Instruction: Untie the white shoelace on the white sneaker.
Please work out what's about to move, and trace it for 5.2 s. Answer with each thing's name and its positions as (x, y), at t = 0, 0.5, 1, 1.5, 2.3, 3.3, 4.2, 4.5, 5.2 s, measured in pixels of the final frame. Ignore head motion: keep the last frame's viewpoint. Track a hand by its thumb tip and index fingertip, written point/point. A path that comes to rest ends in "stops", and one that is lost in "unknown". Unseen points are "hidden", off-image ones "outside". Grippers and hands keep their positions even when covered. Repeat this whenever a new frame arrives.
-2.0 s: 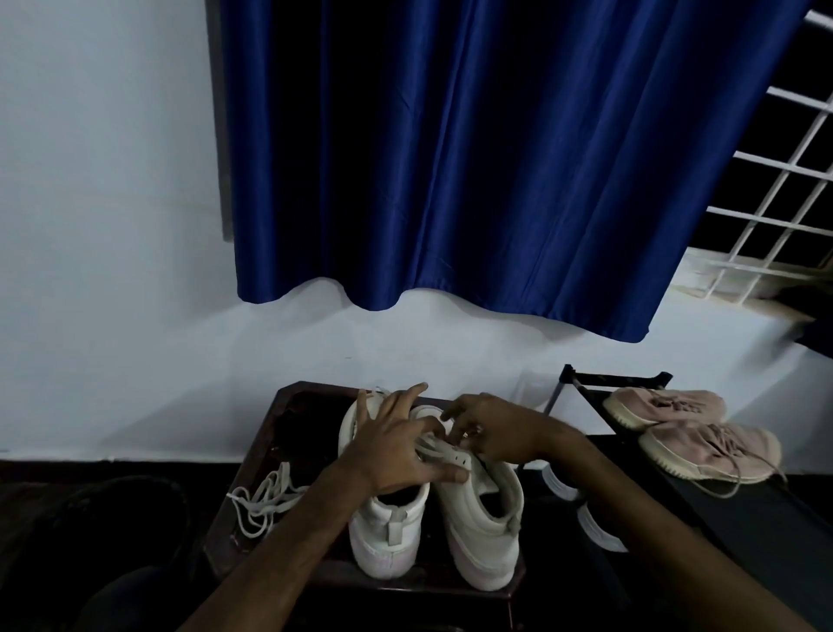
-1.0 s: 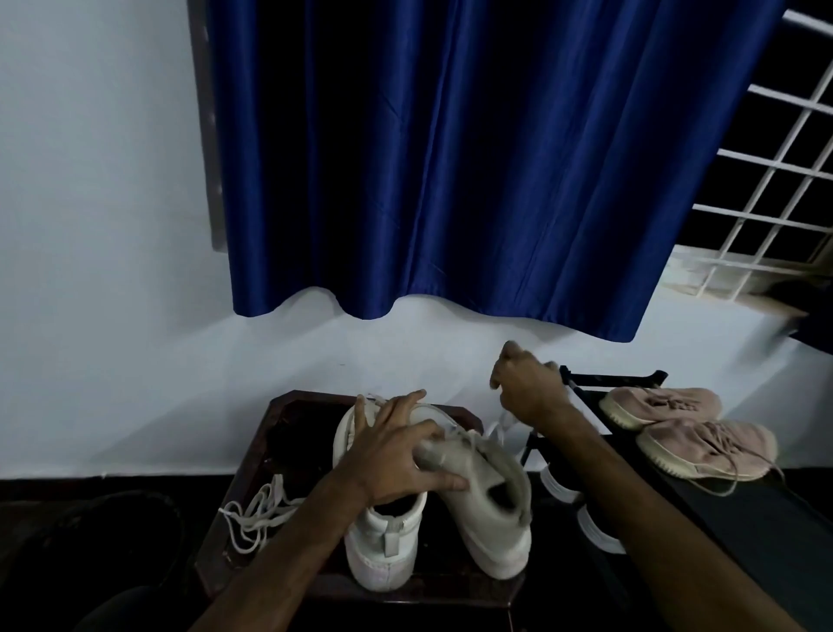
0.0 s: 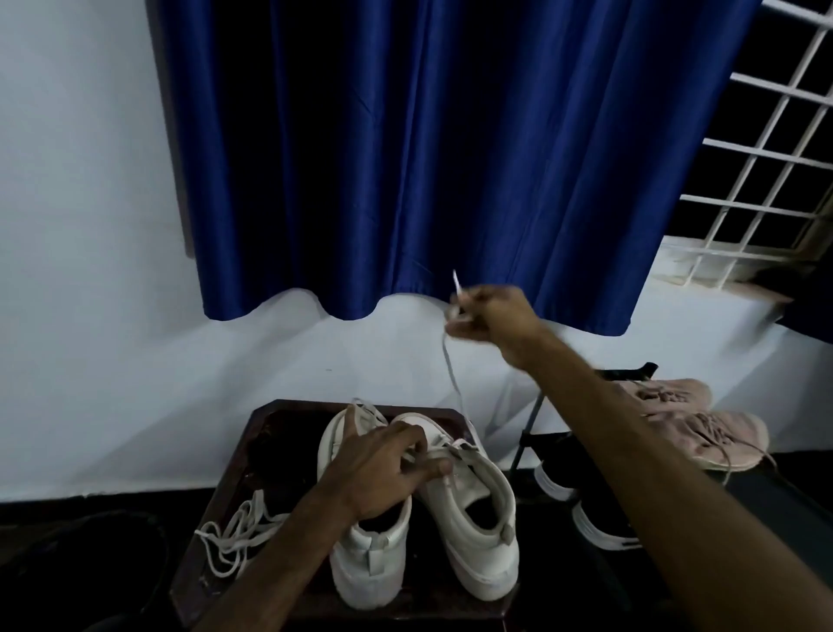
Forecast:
white shoelace: (452, 371) (444, 427) (458, 454) (455, 445) (446, 418) (411, 436) (430, 418) (435, 434) (411, 429)
white sneaker: (469, 511) (452, 517) (445, 527) (443, 522) (431, 513) stops
left hand: (454, 462)/(421, 455) (428, 449)/(420, 454) (459, 458)/(451, 453) (440, 417)/(435, 417) (435, 380)/(434, 380) (358, 376)/(365, 373) (382, 360)/(391, 365) (436, 414)/(447, 414) (390, 373)/(399, 380)
right hand: (463, 299)/(452, 302) (435, 369)/(431, 375) (449, 440)/(440, 431) (467, 462)/(456, 441) (465, 449)/(457, 439) (461, 449)/(455, 442) (460, 448)/(452, 437) stops

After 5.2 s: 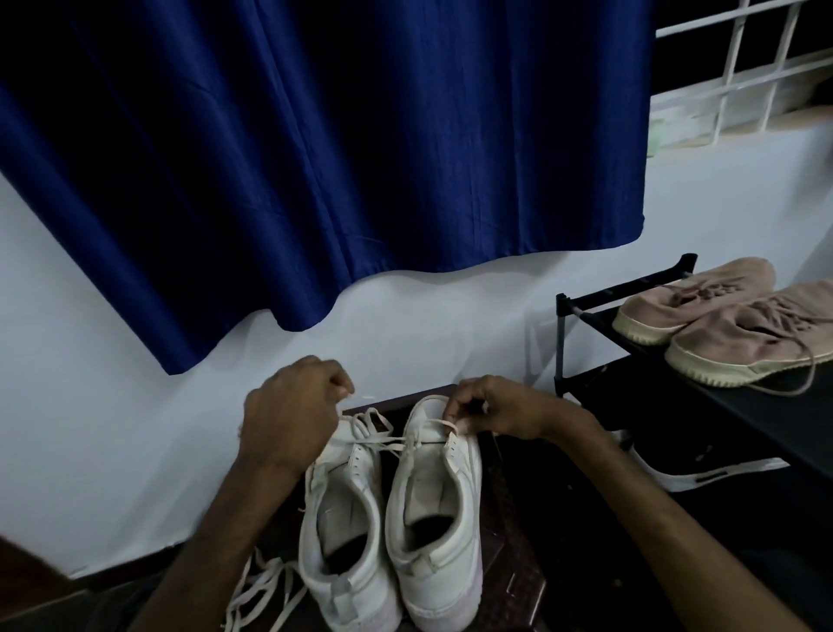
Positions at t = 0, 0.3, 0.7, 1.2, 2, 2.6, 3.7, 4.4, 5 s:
white shoelace: (377, 435) (410, 436) (414, 434) (444, 434) (427, 434) (431, 428) (469, 405) (411, 398) (432, 395)
left hand: (335, 380)/(349, 384) (423, 449)/(402, 443) (415, 458)/(388, 478) (404, 455)/(382, 479) (416, 457)/(388, 486) (413, 450)/(393, 468) (406, 459)/(388, 477) (409, 453)/(388, 475) (422, 441)/(392, 446)
right hand: (455, 427)/(446, 423) (420, 442)/(409, 434) (413, 451)/(412, 441) (423, 412)/(427, 412) (418, 449)/(421, 436) (417, 451)/(415, 435) (448, 365)/(459, 365) (426, 346)/(423, 345) (465, 388)/(452, 380)

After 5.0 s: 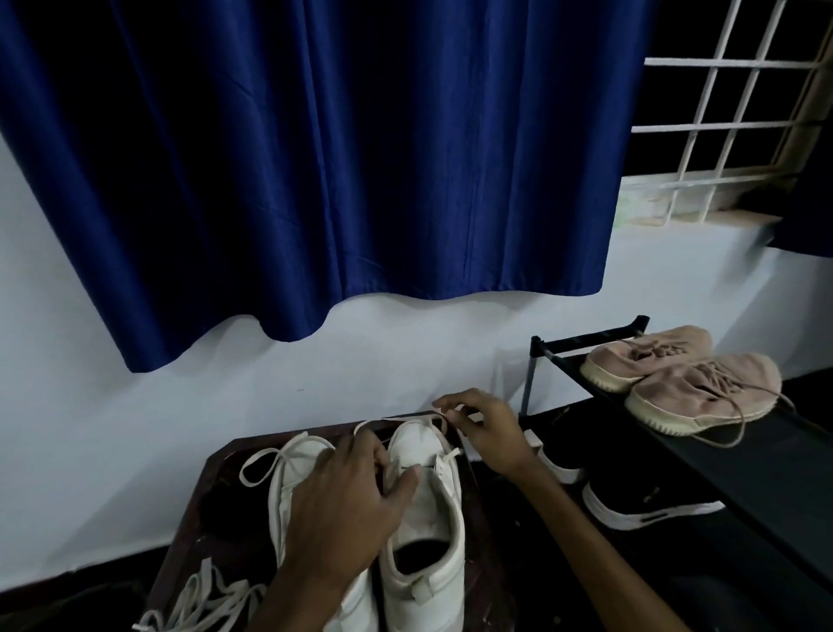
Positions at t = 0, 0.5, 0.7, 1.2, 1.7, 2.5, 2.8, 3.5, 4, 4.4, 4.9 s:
white shoelace: (416, 420) (443, 448) (444, 437) (460, 442) (449, 443) (432, 440) (460, 448) (452, 450) (435, 444) (440, 450) (444, 448)
left hand: (421, 462)/(388, 465) (426, 438)/(423, 443) (426, 440)/(424, 440) (450, 479)/(450, 462) (442, 474)/(419, 442) (426, 484)/(397, 491) (405, 513)/(389, 507) (411, 508)/(393, 508) (409, 498)/(392, 485) (404, 501)/(388, 493) (405, 498)/(385, 494)
right hand: (449, 415)/(437, 407) (466, 426)/(442, 419) (454, 441)/(448, 439) (468, 420)/(472, 423) (459, 430)/(466, 431) (438, 459)/(440, 456) (500, 433)/(498, 434) (473, 444)/(478, 443) (448, 455)/(450, 454) (445, 465)/(437, 454) (435, 464)/(429, 452)

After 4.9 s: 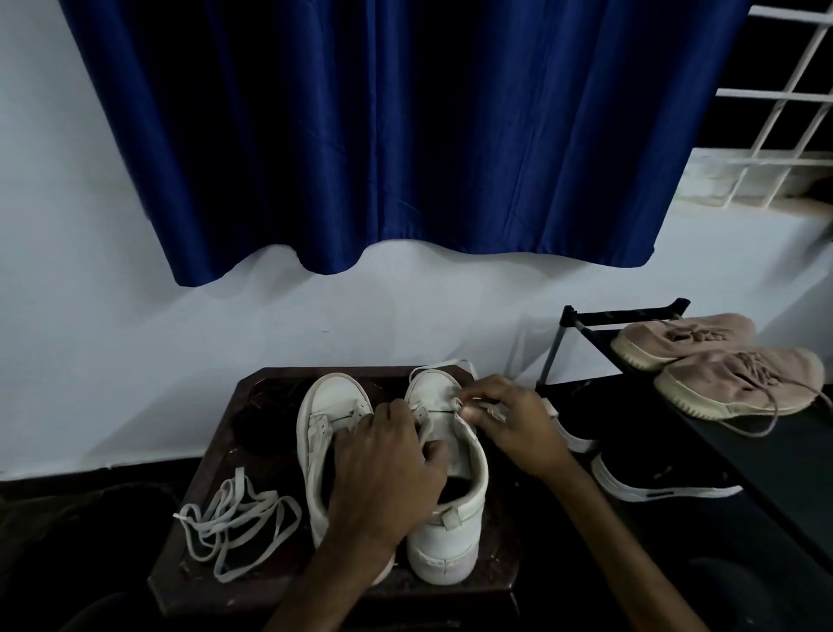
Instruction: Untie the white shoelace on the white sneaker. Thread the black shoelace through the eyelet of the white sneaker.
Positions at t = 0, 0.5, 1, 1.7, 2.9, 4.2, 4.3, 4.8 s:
white shoelace: (471, 399) (486, 404) (475, 394) (518, 379) (192, 193) (133, 420) (162, 428) (224, 499)
white shoelace: (237, 523) (237, 523) (237, 523) (237, 523) (237, 523) (237, 523) (237, 523) (212, 546)
white sneaker: (448, 478) (448, 477) (449, 477) (450, 474) (459, 441) stops
left hand: (434, 437)/(413, 432) (436, 440)/(413, 430) (435, 439)/(414, 429) (438, 429)/(415, 424) (154, 100)/(188, 147) (9, 291)/(40, 333) (132, 354)/(158, 376) (195, 494)/(223, 498)
right hand: (461, 413)/(457, 401) (498, 408)/(502, 400) (469, 408)/(473, 408) (549, 327)/(550, 326) (280, 158)/(280, 134) (174, 306)/(157, 386) (181, 383)/(184, 424) (250, 512)/(262, 458)

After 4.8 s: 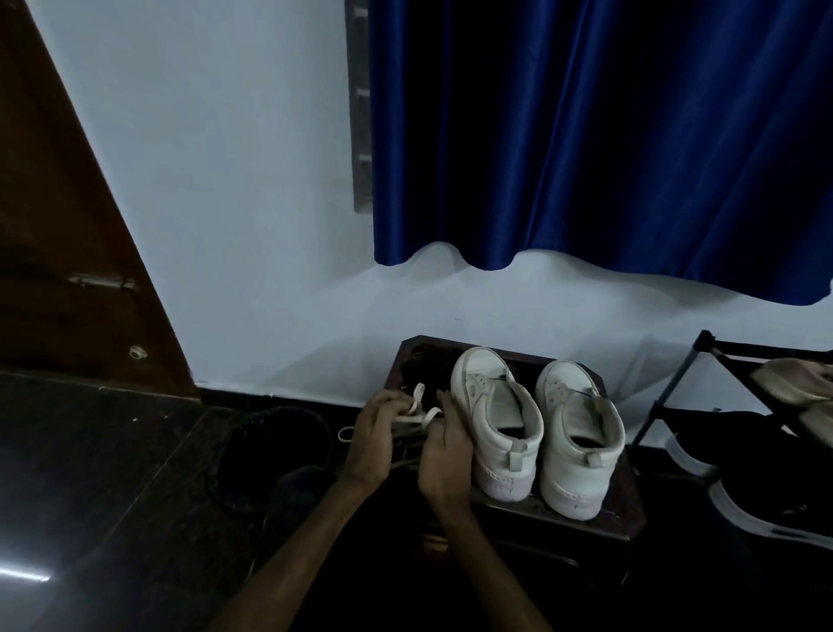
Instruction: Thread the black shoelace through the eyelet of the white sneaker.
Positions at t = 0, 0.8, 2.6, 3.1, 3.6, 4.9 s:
white shoelace: (416, 410) (377, 422) hidden hidden hidden hidden
white shoelace: (404, 440) (373, 448) hidden hidden hidden hidden
black shoelace: hidden hidden hidden hidden (434, 341) (459, 269)
left hand: (400, 401)/(416, 409) (353, 379)/(363, 377) unknown
right hand: (437, 422)/(438, 392) (395, 431)/(392, 430) unknown

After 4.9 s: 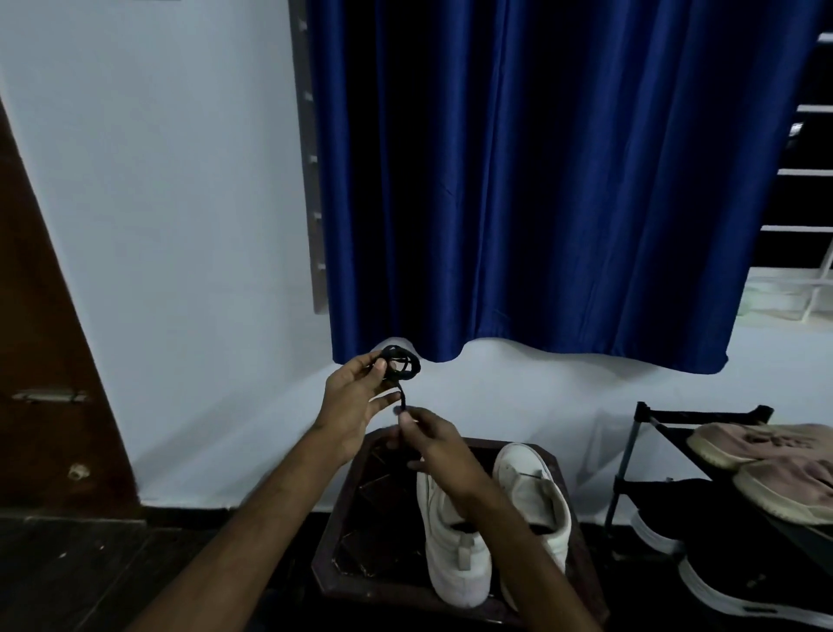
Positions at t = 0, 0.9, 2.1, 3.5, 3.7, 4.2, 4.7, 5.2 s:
black shoelace: (400, 369) (484, 441) (476, 455) (468, 456) (468, 457) (469, 456) (463, 454) (446, 451)
left hand: (382, 365)/(389, 356) (335, 402)/(356, 408) (467, 471)/(472, 470) (462, 460)/(472, 461) (453, 470)/(470, 463) (461, 456)/(465, 460) (442, 452)/(443, 464) (471, 461)/(446, 479)
right hand: (401, 414)/(386, 421) (613, 346)/(608, 331) (495, 456)/(489, 454) (470, 456)/(480, 473) (467, 458)/(471, 466) (469, 465)/(477, 464) (476, 437)/(471, 437) (452, 449)/(452, 454)

